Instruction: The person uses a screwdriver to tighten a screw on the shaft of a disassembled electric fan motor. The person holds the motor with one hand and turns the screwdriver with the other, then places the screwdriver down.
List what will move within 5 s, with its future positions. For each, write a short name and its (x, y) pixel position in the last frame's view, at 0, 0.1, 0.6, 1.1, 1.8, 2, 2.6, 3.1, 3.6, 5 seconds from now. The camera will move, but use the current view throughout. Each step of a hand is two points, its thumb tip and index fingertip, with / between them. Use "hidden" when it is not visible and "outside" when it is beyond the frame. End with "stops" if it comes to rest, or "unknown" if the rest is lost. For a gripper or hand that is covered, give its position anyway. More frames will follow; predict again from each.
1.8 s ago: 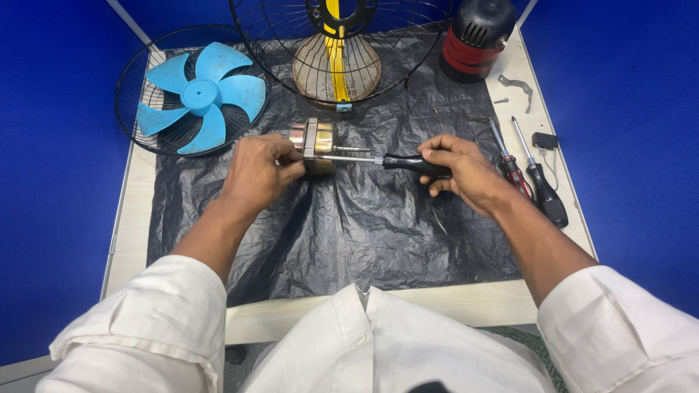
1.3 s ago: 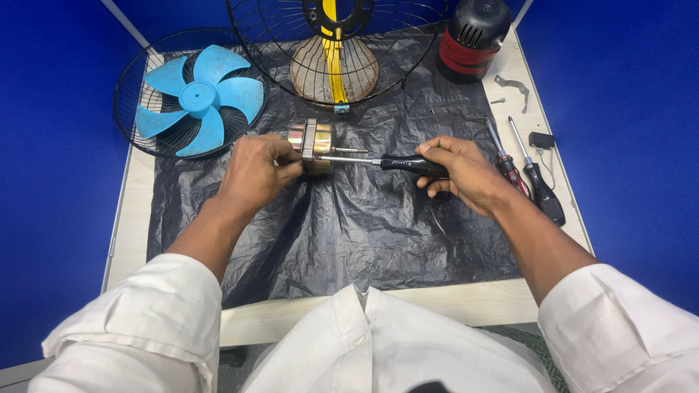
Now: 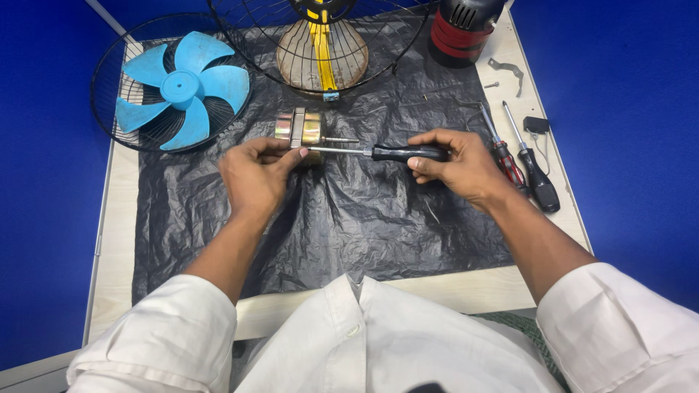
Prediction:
right hand: (410, 164)/(407, 146) (411, 163)/(408, 143) (416, 145)/(412, 166) (408, 173)/(404, 150) (409, 146)/(403, 158) (410, 158)/(409, 146) (411, 144)/(409, 150) (412, 146)/(405, 164) (413, 138)/(408, 148) (415, 151)/(412, 136)

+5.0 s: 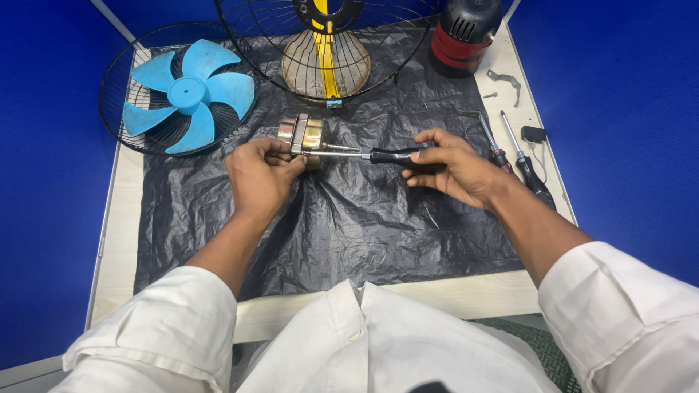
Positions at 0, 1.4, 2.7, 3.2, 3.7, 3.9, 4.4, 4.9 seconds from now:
right hand: (417, 154)/(415, 140) (413, 157)/(411, 155) (413, 145)/(411, 163) (415, 150)/(410, 161) (415, 152)/(411, 157) (414, 144)/(407, 171) (416, 140)/(411, 164) (416, 149)/(411, 165)

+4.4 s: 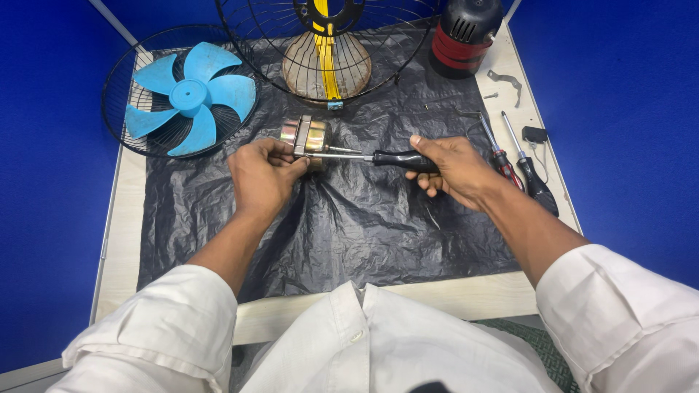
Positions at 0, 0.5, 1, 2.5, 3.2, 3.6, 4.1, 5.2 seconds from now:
black-handled screwdriver: (384, 158) (383, 161) (383, 160) (384, 157) (406, 162) (428, 142) (415, 162) (413, 177)
brass-colored fan motor: (305, 142) (303, 141) (302, 141) (305, 142) (312, 139) (319, 137) (320, 143) (287, 172)
left hand: (304, 160)/(291, 153) (304, 160)/(291, 152) (303, 160)/(291, 154) (304, 161)/(291, 154) (302, 142)/(280, 130) (338, 143)/(301, 110) (333, 153)/(300, 124) (308, 176)/(260, 163)
right hand: (416, 140)/(411, 164) (416, 149)/(411, 166) (411, 149)/(409, 164) (412, 146)/(411, 153) (436, 150)/(430, 169) (443, 151)/(445, 160) (416, 191)/(435, 174) (443, 198)/(444, 179)

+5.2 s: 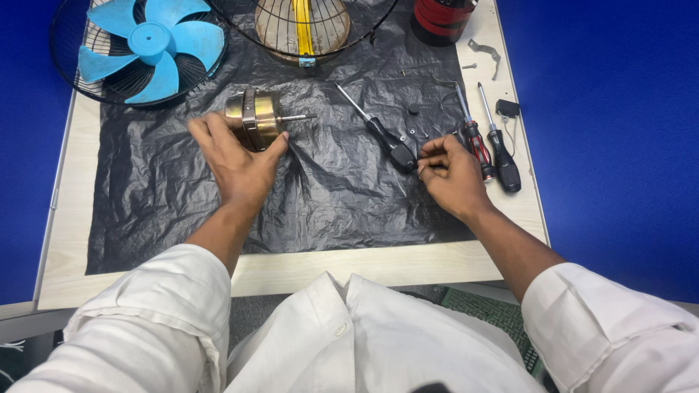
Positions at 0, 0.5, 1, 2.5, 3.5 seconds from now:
brass-colored fan motor: (253, 119) (272, 146) (272, 154) (287, 139) (287, 139)
small silver screw: (422, 135) hidden hidden hidden (473, 96)
left hand: (285, 136)/(234, 119) (306, 163)/(253, 145) (302, 174)/(249, 143) (367, 158)/(363, 140) (360, 156)/(356, 157)
right hand: (424, 168)/(425, 150) (432, 154)/(426, 145) (430, 154)/(418, 144) (425, 136)/(429, 125) (478, 105)/(477, 95)

